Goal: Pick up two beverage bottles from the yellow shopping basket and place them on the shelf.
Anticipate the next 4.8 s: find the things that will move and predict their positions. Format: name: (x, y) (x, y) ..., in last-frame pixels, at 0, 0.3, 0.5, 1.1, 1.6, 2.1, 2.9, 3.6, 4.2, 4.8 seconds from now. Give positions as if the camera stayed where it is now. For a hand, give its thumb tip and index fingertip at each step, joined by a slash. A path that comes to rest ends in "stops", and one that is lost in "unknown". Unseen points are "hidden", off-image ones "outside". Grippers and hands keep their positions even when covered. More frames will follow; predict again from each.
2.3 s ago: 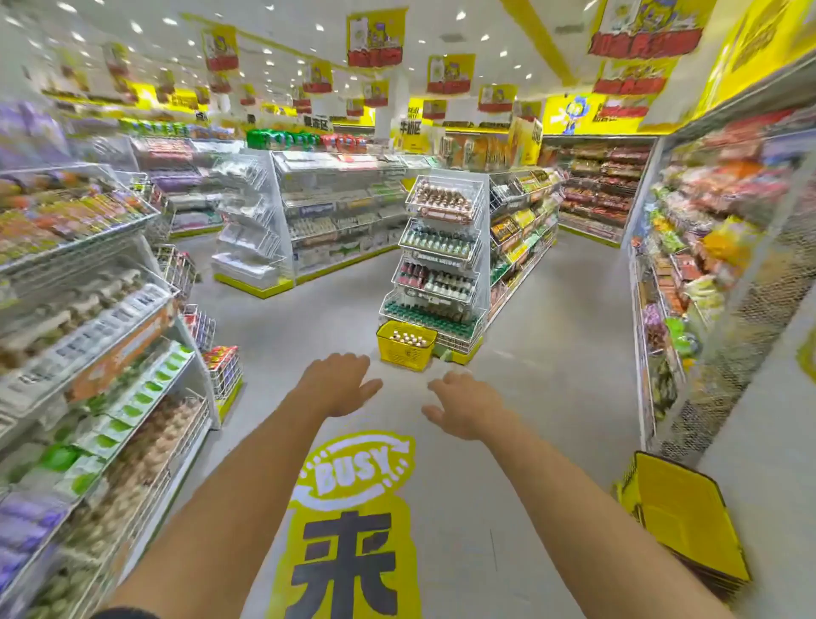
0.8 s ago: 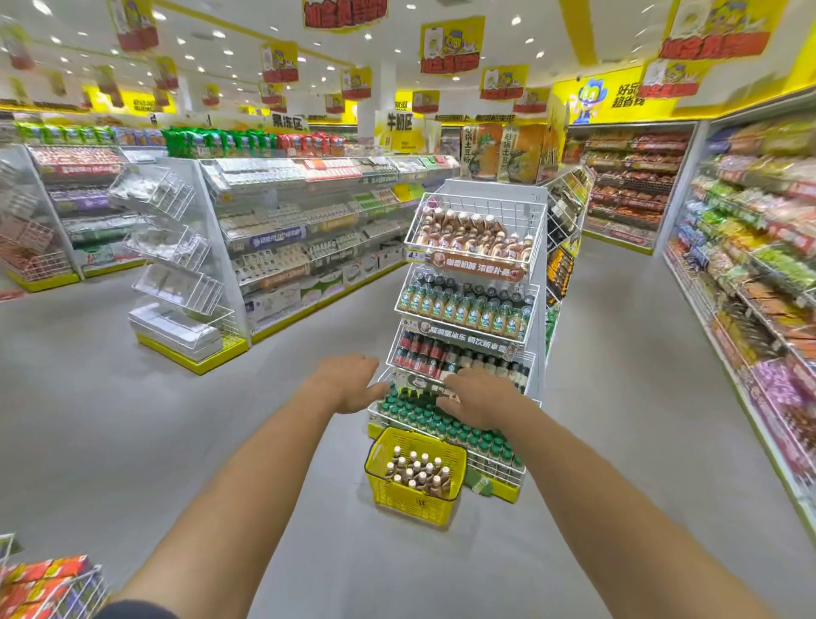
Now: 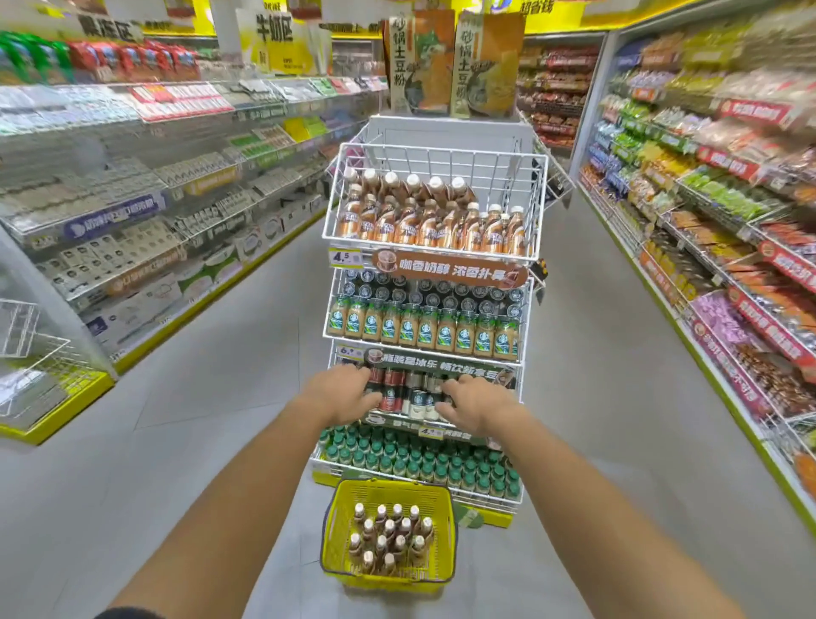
brown Nescafe coffee bottle: hidden (363, 501) (363, 501) (363, 501) (364, 503) (355, 368) (388, 185) (375, 201) (369, 208) (370, 192)
brown Nescafe coffee bottle: (413, 517) (413, 517) (413, 517) (413, 517) (412, 509) (408, 387) (413, 187) (393, 195) (387, 203) (387, 191)
left hand: (380, 394)/(358, 392) (381, 402)/(366, 400) (377, 434)/(368, 430) (366, 506)/(360, 503) (363, 508)/(358, 503) (363, 377)/(357, 373) (405, 174)/(382, 174) (388, 200)/(374, 195) (381, 198)/(375, 200) (377, 202)/(362, 201)
right hand: (436, 402)/(449, 389) (426, 408)/(439, 403) (420, 450)/(433, 447) (416, 517)/(426, 513) (410, 507)/(421, 507) (413, 385)/(423, 386) (428, 178)/(423, 171) (392, 194)/(400, 193) (392, 197)/(407, 198) (401, 196)/(417, 202)

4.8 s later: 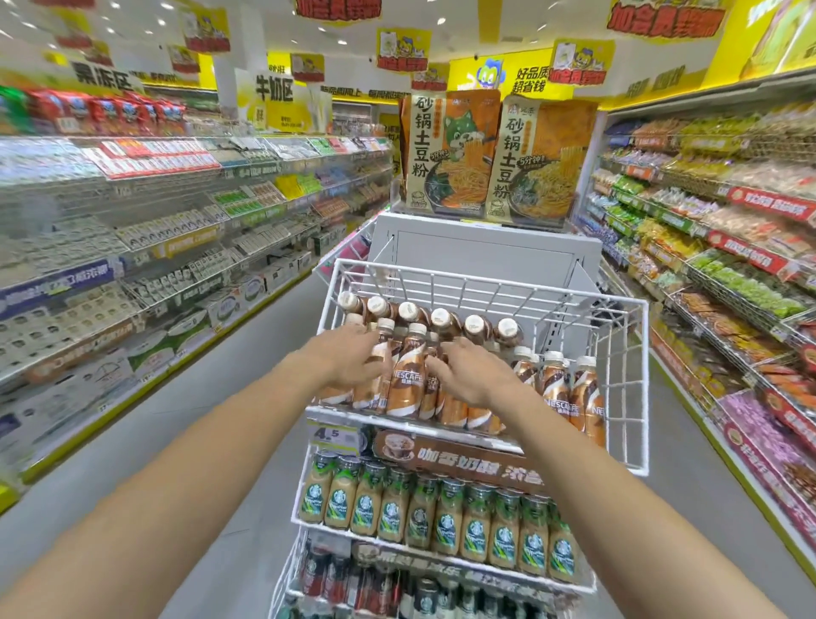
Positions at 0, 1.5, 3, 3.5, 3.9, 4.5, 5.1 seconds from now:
brown Nescafe coffee bottle: outside outside (392, 461) (433, 372) (440, 376) (443, 381) (445, 386)
brown Nescafe coffee bottle: outside outside (451, 461) (469, 376) (473, 380) (474, 386) (478, 390)
left hand: (388, 364)/(363, 355) outside (402, 431)/(385, 430) (457, 333)/(424, 339) (462, 342)/(431, 347) (455, 352)/(436, 349) (442, 393)/(420, 371)
right hand: (425, 356)/(444, 352) outside (459, 431)/(480, 451) (476, 339)/(469, 337) (466, 353)/(470, 348) (469, 353)/(482, 348) (476, 366)/(491, 369)

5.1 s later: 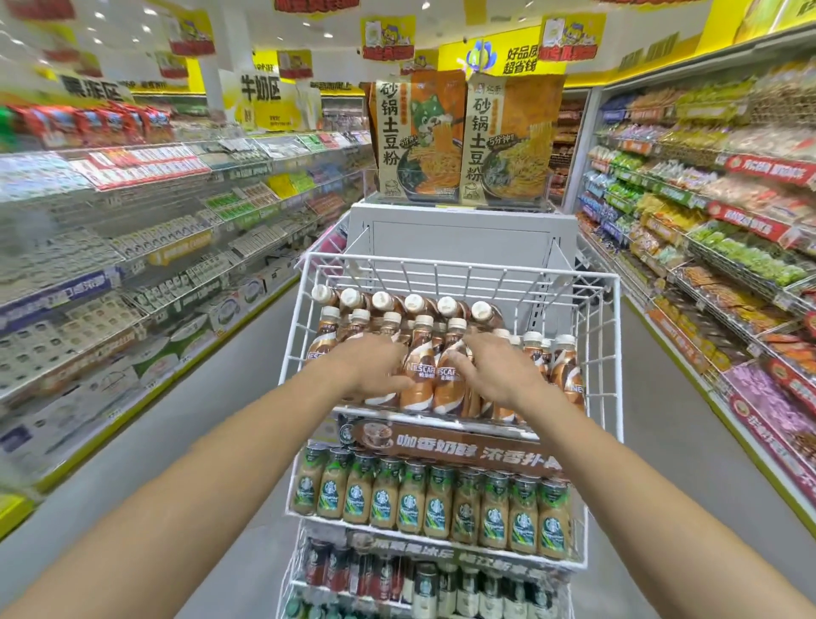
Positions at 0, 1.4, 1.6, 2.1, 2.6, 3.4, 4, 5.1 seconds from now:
brown Nescafe coffee bottle: outside outside outside outside (361, 595) (486, 364) (485, 375) (482, 385)
brown Nescafe coffee bottle: outside outside outside outside (399, 596) (532, 373) (524, 378) (517, 389)
left hand: (413, 379)/(394, 359) outside outside outside (369, 571)/(369, 553) (499, 330)/(482, 337) (498, 333)/(487, 346) (436, 479)/(411, 449)
right hand: (446, 351)/(466, 352) outside outside outside (401, 566)/(408, 579) (525, 325)/(533, 350) (516, 333)/(541, 359) (489, 469)/(519, 417)

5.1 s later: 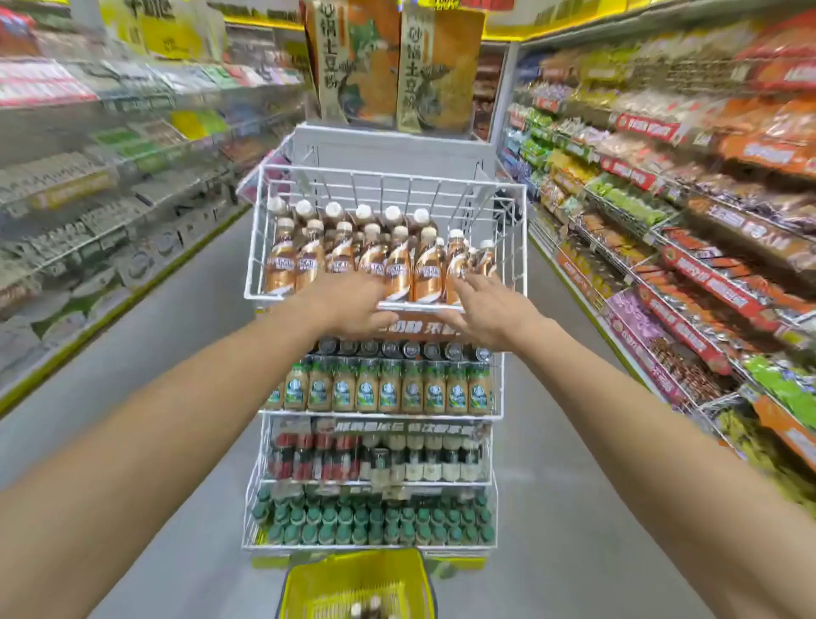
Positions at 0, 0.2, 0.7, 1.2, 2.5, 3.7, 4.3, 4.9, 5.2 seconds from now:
brown Nescafe coffee bottle: outside outside outside outside (444, 242) (446, 263) stops
brown Nescafe coffee bottle: (373, 603) (373, 603) (373, 603) (373, 602) (491, 253) (491, 270) (488, 269) stops
left hand: (399, 316)/(376, 305) (373, 375)/(344, 373) (317, 577)/(306, 571) outside (454, 207)/(439, 210) (459, 234)/(443, 230) (464, 226)/(443, 235) (384, 298)/(363, 274) (350, 384)/(327, 370)
right hand: (437, 308)/(457, 278) (418, 372)/(441, 352) (375, 580)/(386, 559) (371, 604)/(381, 592) (496, 213)/(515, 239) (478, 236)/(489, 243) (479, 236)/(491, 243) (463, 259)/(479, 242) (394, 363)/(409, 335)

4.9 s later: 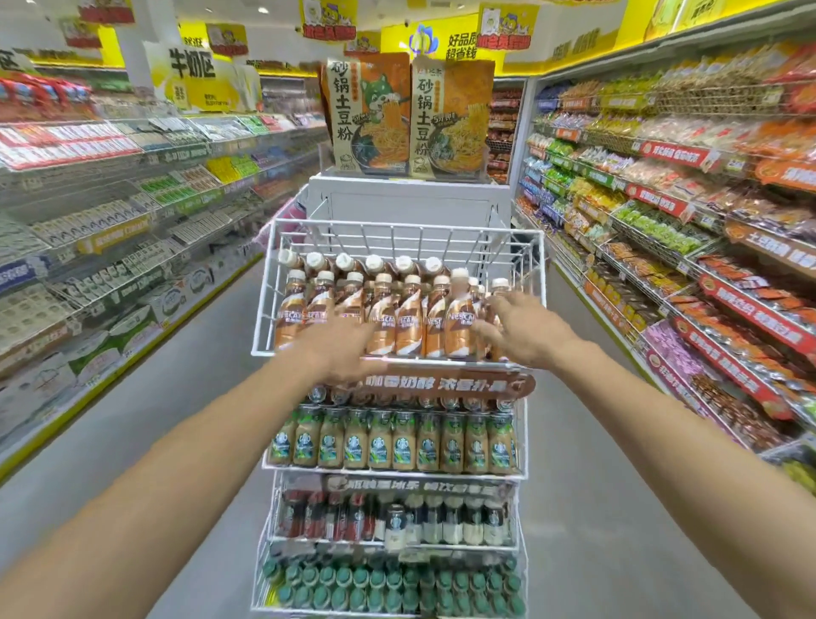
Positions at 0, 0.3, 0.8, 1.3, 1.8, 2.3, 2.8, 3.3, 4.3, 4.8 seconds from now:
brown Nescafe coffee bottle: outside outside outside outside (324, 595) (269, 336) (291, 304) (299, 310) (294, 320) (294, 320)
brown Nescafe coffee bottle: outside outside outside outside (374, 593) (318, 344) (332, 311) (337, 314) (329, 318) (329, 318)
left hand: (390, 364)/(369, 336) (354, 456)/(331, 437) outside outside (326, 591)/(322, 589) (271, 300)/(265, 300) (299, 271)/(293, 272) (310, 276)/(306, 284) (312, 319)/(296, 310) (328, 506)/(314, 500)
right hand: (473, 321)/(491, 300) (400, 435)/(418, 399) outside outside (372, 587)/(382, 583) (320, 306)/(329, 321) (332, 272)/(330, 284) (322, 284)/(341, 281) (333, 303)/(354, 284) (364, 493)/(374, 458)

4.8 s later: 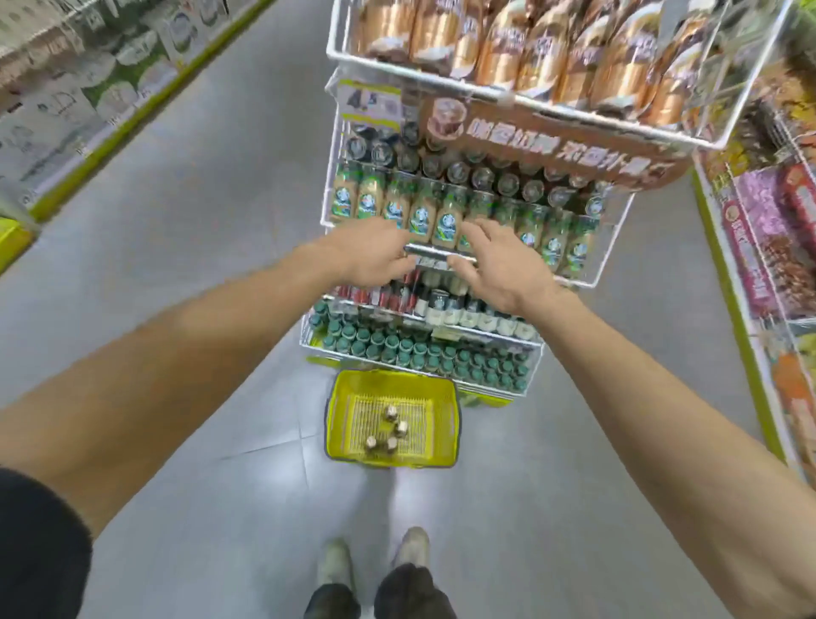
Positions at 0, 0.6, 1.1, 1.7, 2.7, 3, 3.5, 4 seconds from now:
brown Nescafe coffee bottle: (391, 415) (391, 415) (389, 414) (423, 282) outside outside (495, 1) outside
brown Nescafe coffee bottle: (400, 430) (400, 430) (402, 426) (471, 297) outside outside outside outside
left hand: (413, 259)/(394, 252) (381, 414)/(376, 402) (390, 412)/(388, 409) (423, 263)/(435, 256) outside outside outside outside
right hand: (453, 254)/(465, 222) (406, 429)/(411, 414) (405, 425)/(410, 416) (479, 273)/(492, 276) outside outside outside outside

